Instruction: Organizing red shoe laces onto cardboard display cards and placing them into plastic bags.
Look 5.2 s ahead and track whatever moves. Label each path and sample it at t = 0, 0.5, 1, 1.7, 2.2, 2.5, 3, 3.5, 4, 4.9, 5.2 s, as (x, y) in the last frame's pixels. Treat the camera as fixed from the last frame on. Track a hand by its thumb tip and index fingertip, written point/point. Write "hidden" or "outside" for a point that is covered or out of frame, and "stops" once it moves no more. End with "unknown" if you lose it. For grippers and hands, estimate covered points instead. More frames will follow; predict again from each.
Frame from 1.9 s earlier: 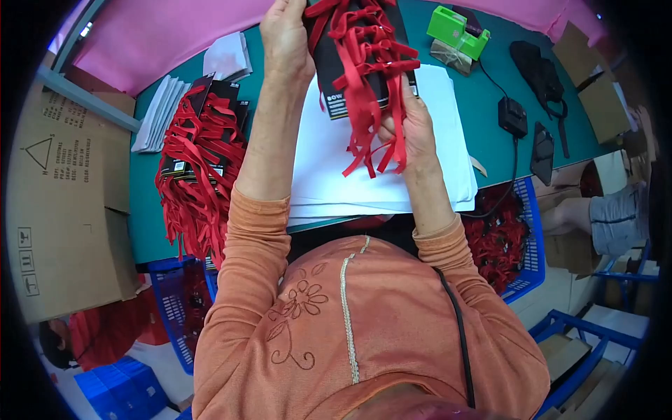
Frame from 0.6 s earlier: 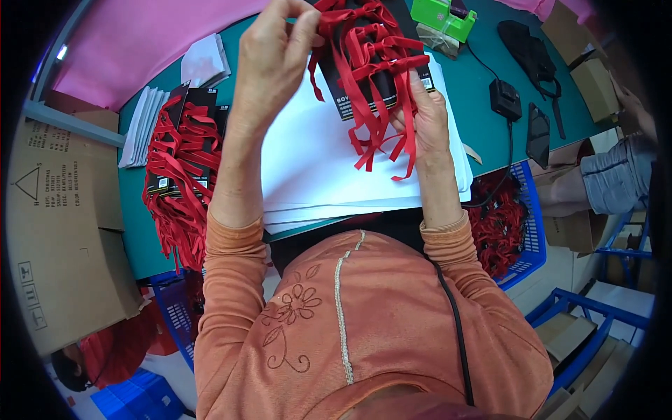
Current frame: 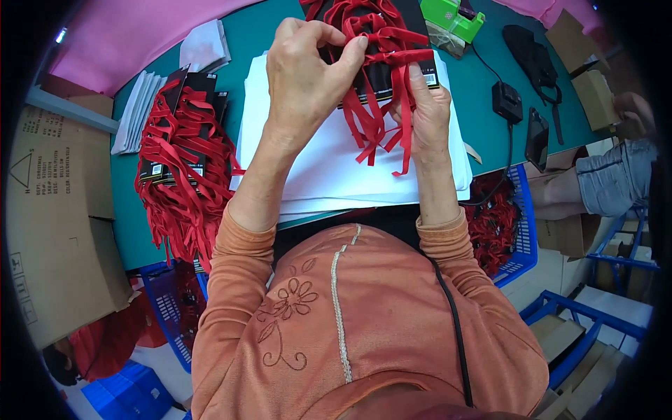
black display card with red ribbon bows: (370, 37) (376, 32) (368, 27) (369, 31) (369, 28) (370, 31) (351, 30) (358, 25) (344, 25) (352, 60) (356, 64)
left hand: (355, 43)/(342, 41) (339, 23)/(323, 20) (322, 25)/(311, 18) (333, 68)/(326, 58) (325, 65)/(320, 62) (324, 69)/(322, 73) (332, 96)/(329, 97) (344, 104)/(342, 106) (372, 124)/(371, 129) (345, 86)/(344, 83) (348, 85)/(348, 86)
right hand: (416, 64)/(393, 72) (422, 64)/(399, 73) (420, 61)/(397, 70) (418, 58)/(394, 73) (417, 56)/(392, 74) (410, 57)/(390, 73) (404, 61)/(383, 61) (404, 61)/(378, 60) (391, 56)/(369, 65) (404, 66)/(394, 77) (405, 63)/(391, 71)

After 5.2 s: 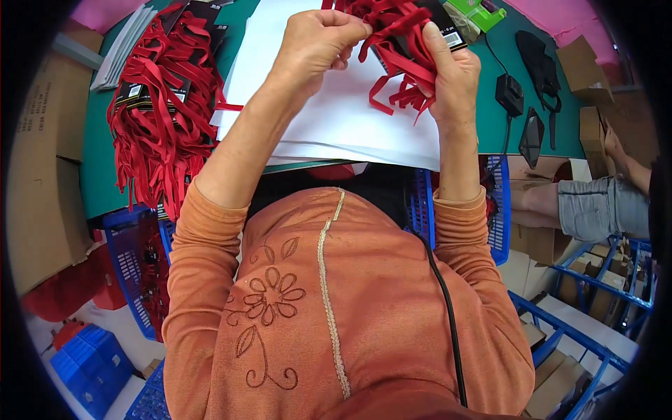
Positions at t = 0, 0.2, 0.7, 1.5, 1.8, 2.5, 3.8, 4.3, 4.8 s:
black display card with red ribbon bows: (380, 13) (388, 21) (384, 25) (369, 28) (370, 32) (357, 26) (349, 26) (350, 28) (346, 36)
left hand: (367, 31)/(365, 33) (377, 28)/(373, 33) (378, 35)/(371, 44) (337, 14)/(329, 21) (316, 26)/(308, 29) (348, 45)/(344, 33) (337, 32)/(336, 41) (333, 35)/(331, 40) (318, 33)/(309, 36)
right hand: (432, 22)/(414, 28) (442, 29)/(419, 31) (430, 30)/(416, 35) (435, 38)/(417, 41) (437, 44)/(418, 44) (422, 40)/(400, 31) (416, 37)/(392, 40) (410, 36)/(389, 42) (410, 38)/(390, 43)

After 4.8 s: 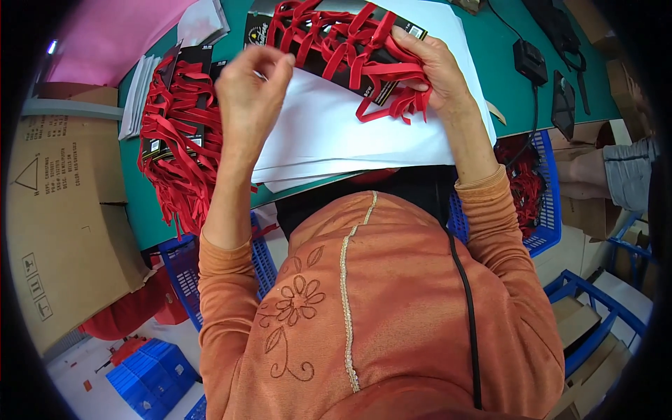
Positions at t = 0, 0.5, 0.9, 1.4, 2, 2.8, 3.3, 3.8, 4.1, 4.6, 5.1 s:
black display card with red ribbon bows: (334, 42) (323, 62) (315, 69) (322, 71) (322, 68) (340, 69) (358, 83) (358, 86) (355, 87) (355, 92) (355, 93)
left hand: (301, 50)/(295, 54) (316, 32)/(312, 36) (278, 9)/(280, 14) (285, 43)/(275, 39) (275, 19)/(260, 24) (282, 31)/(281, 38) (346, 58)/(338, 65) (353, 70)/(345, 69) (345, 68)/(339, 72) (317, 46)/(318, 50) (325, 75)/(330, 66)
right hand: (398, 26)/(382, 36) (378, 43)/(367, 54) (374, 47)/(366, 61) (382, 48)/(375, 60) (385, 40)/(375, 58) (402, 34)/(399, 50) (425, 50)/(424, 60) (412, 57)/(409, 67) (409, 57)/(408, 67) (415, 64)/(414, 71) (420, 63)/(419, 66)

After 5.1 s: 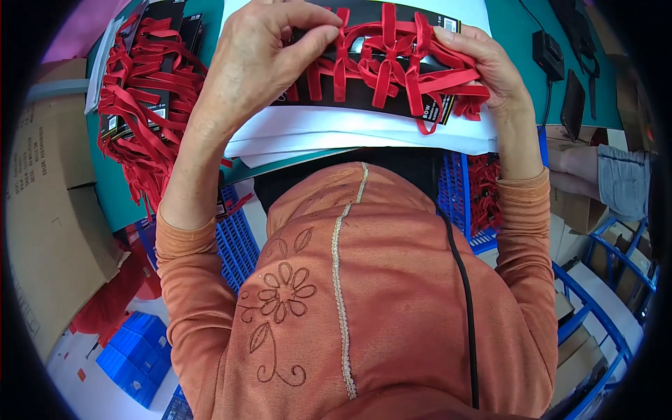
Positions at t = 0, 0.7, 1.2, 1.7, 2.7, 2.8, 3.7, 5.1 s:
black display card with red ribbon bows: (359, 58) (357, 51) (350, 54) (347, 58) (355, 58) (399, 42) (330, 41) (318, 38)
left hand: (326, 34)/(334, 23) outside (365, 47)/(369, 38) (349, 42)/(345, 38) outside outside (217, 65)/(221, 57) (269, 42)/(270, 32)
right hand: (442, 35)/(437, 37) (446, 28)/(434, 41) (426, 28)/(426, 45) (429, 35)/(431, 52) (449, 25)/(436, 36) (502, 57)/(490, 27) (382, 2)/(385, 25) (369, 5)/(384, 30)

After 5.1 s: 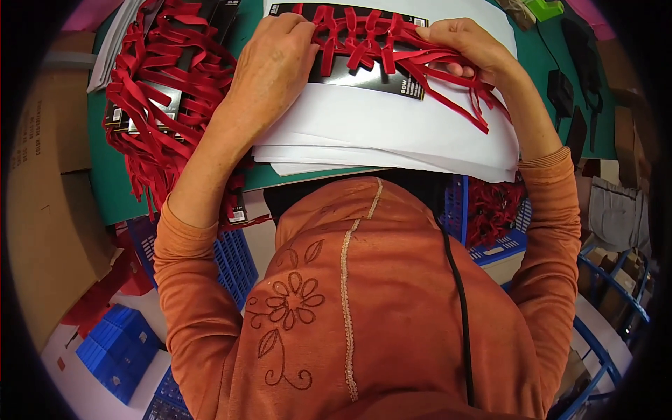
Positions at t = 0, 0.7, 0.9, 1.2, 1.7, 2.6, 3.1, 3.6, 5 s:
left hand: (309, 45)/(312, 35) (323, 36)/(324, 24) (333, 41)/(335, 30) (331, 48)/(333, 31) (334, 43)/(336, 34) (341, 37)/(316, 40) (331, 50)/(318, 53) (328, 46)/(320, 51) (351, 71)/(351, 47)
right hand: (414, 27)/(423, 53) (479, 66)/(477, 56) (419, 50)/(429, 52) (468, 92)/(463, 78) (378, 64)/(379, 52) (363, 76)/(360, 65) (367, 55)/(368, 42) (355, 64)/(357, 53) (369, 61)/(369, 49)

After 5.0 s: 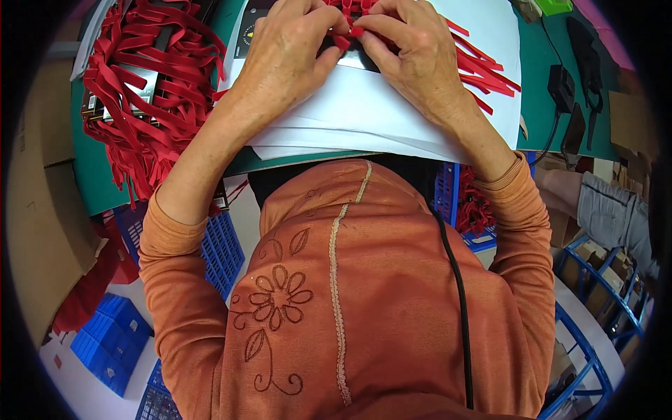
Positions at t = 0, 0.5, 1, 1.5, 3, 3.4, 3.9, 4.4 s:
white tissue paper sheet: (376, 52) (376, 52) (376, 52) (376, 52) (377, 37) (380, 29) (385, 30) (386, 23)
left hand: (343, 49)/(344, 23) (336, 55)/(339, 34) (363, 56)/(361, 6) (369, 60)/(350, 4) (253, 68)/(259, 46) (254, 27)/(250, 29) (262, 20)/(253, 11) (403, 49)/(415, 6)
right hand: (363, 39)/(364, 26) (370, 52)/(362, 29) (379, 53)/(376, 31) (465, 137)/(470, 120) (526, 100)/(520, 95) (529, 82)/(524, 78) (505, 76)/(511, 77) (503, 74)/(511, 74)

